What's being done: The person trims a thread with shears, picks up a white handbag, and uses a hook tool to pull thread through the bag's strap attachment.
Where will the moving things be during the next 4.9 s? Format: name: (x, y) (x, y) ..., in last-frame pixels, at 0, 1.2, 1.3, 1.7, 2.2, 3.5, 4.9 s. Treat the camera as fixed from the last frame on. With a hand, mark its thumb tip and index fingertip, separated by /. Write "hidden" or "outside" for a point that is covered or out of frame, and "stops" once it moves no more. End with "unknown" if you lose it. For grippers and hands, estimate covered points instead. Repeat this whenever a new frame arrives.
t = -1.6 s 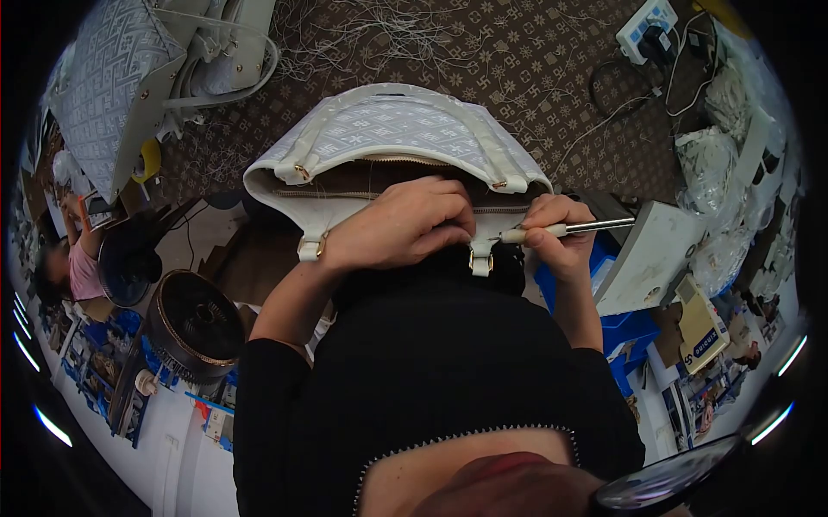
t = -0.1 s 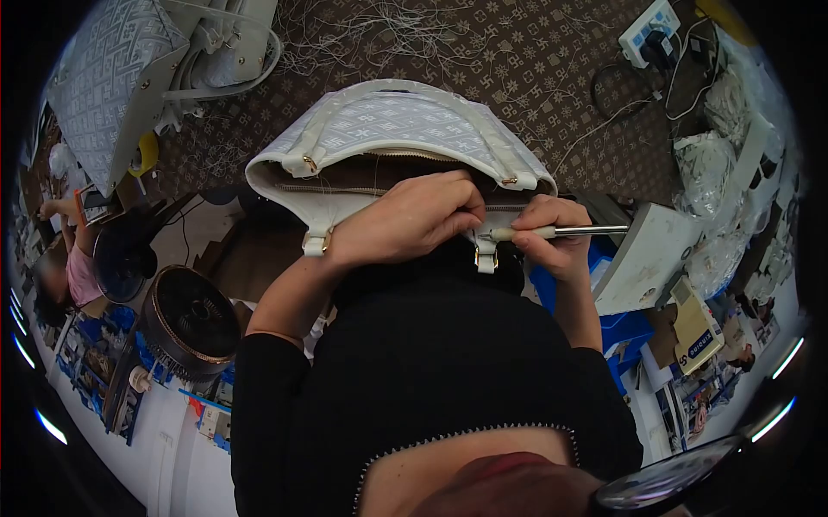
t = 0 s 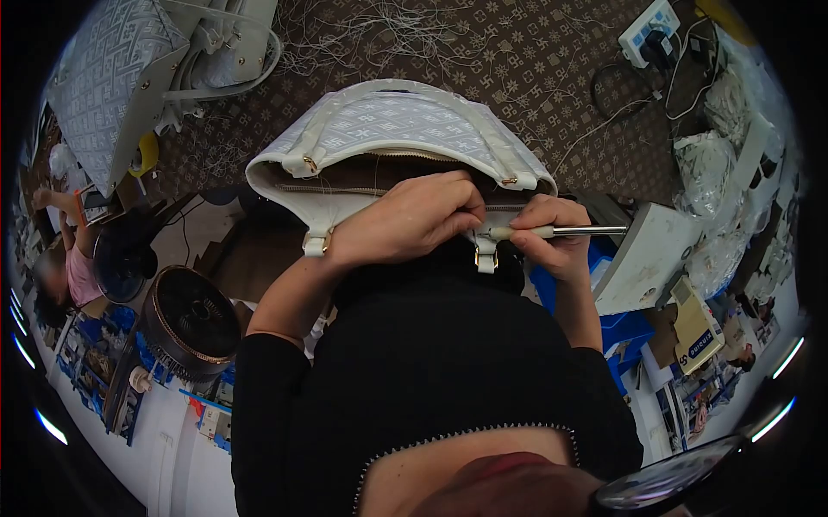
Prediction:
white patterned handbag: (399, 158) (400, 156) (399, 154) (403, 152) (405, 106) (403, 92) (404, 97)
metal hook tool with cream grip: (555, 233) (568, 224) (569, 225) (569, 227) (570, 217) (561, 208) (560, 209)
left hand: (476, 225)/(473, 213) (466, 254)/(447, 254) (483, 262)/(458, 257) (499, 253)/(498, 252) (480, 224)/(492, 219) stops
right hand: (512, 236)/(515, 228) (533, 232)/(536, 211) (532, 234)/(537, 212) (532, 239)/(538, 213) (536, 230)/(537, 205) (522, 221)/(525, 199) (522, 222)/(525, 200)

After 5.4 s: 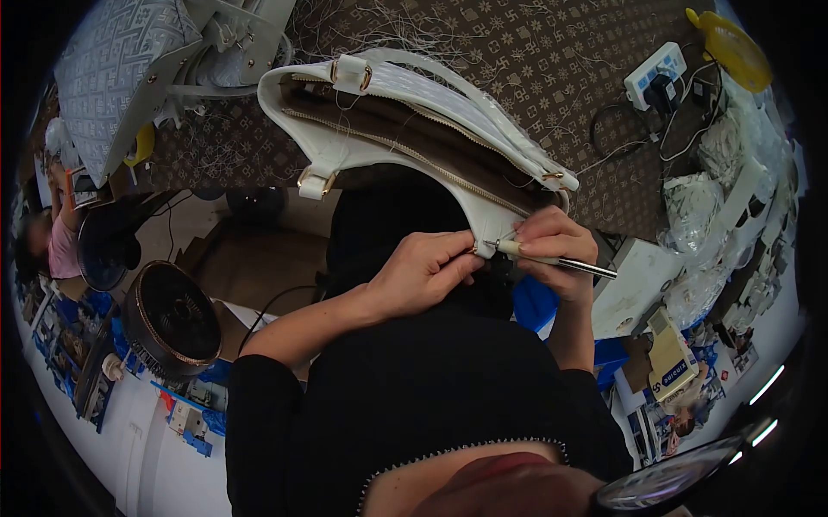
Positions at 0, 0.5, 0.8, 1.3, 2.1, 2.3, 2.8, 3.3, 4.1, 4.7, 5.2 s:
white patterned handbag: (417, 131) (416, 131) (416, 131) (417, 131) (417, 132) (418, 133) (424, 136) (424, 132) (438, 117) stops
metal hook tool with cream grip: (554, 258) (553, 258) (553, 256) (554, 257) (555, 258) (555, 259) (632, 254) (601, 170) (647, 230) (593, 216) (592, 215)
left hand: (477, 260)/(482, 260) (476, 260)/(484, 258) (477, 259)/(485, 258) (478, 260)/(483, 260) (477, 261)/(481, 261) (477, 262)/(482, 260) (483, 269)/(467, 248) (520, 178)/(522, 159) (547, 182)/(540, 171) stops

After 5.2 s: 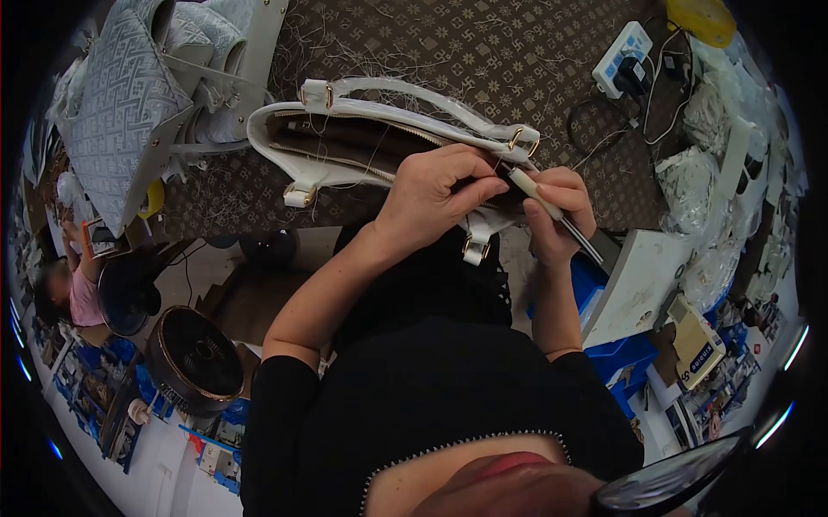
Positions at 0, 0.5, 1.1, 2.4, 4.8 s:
right hand: (522, 200)/(539, 189) (522, 200)/(538, 190) (522, 198)/(537, 189) (522, 198)/(537, 189) (538, 204)/(550, 201)

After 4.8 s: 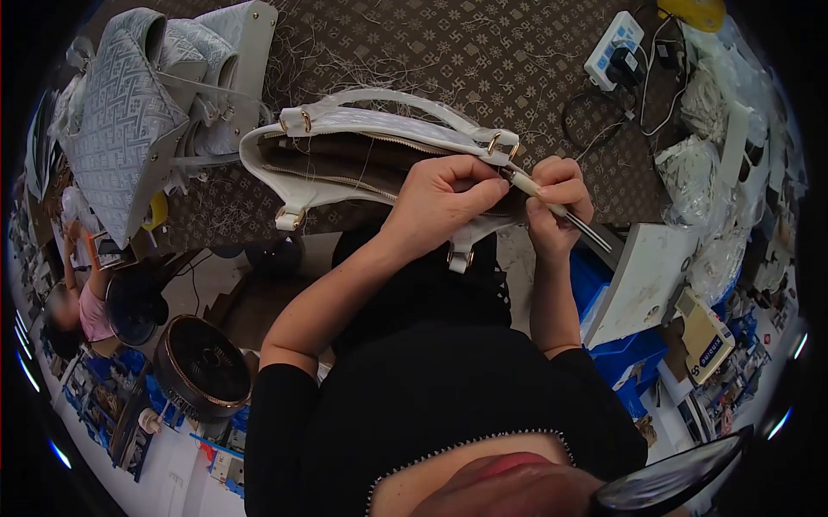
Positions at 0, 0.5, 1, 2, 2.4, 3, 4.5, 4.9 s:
white patterned handbag: (388, 158) (388, 157) (387, 159) (374, 188) (398, 239) (413, 250) (417, 225) (430, 215)
metal hook tool with cream grip: (556, 208) (556, 208) (555, 208) (561, 224) (493, 283) (474, 232) (457, 199) (478, 228)
right hand: (526, 200)/(538, 196) (528, 200)/(539, 197) (526, 200)/(538, 197) (535, 215)/(543, 211) (466, 284)/(469, 268) (441, 243)/(441, 229) (438, 200)/(427, 189) (453, 223)/(448, 211)

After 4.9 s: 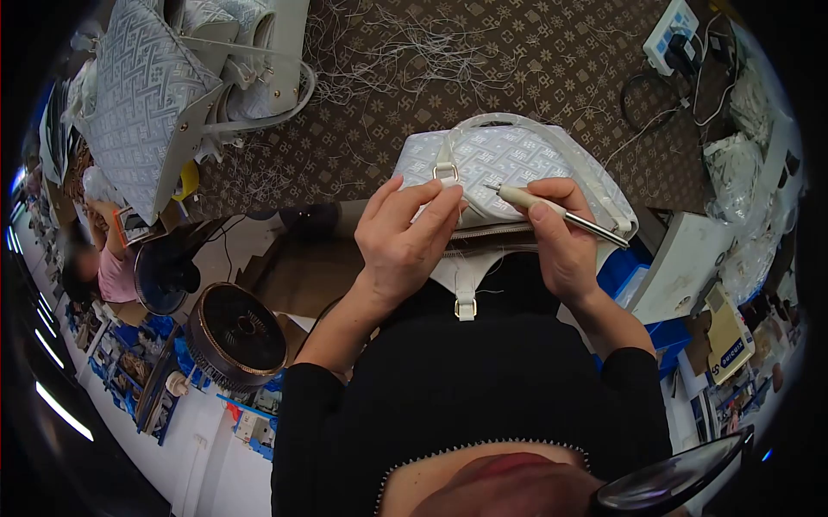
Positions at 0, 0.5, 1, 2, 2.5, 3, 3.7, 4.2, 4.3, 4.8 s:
metal hook tool with cream grip: (559, 213) (546, 217) stops
left hand: (456, 208)/(456, 187) (451, 217)/(453, 205) (452, 220)/(452, 205) (451, 219)/(452, 207) (451, 221)/(452, 208) (451, 220)/(452, 208) (451, 222)/(452, 209) (451, 222)/(452, 210) (451, 222)/(452, 210) (451, 223)/(442, 210)
right hand: (535, 206)/(528, 191) (513, 212)/(510, 201) (503, 215)/(500, 201) stops

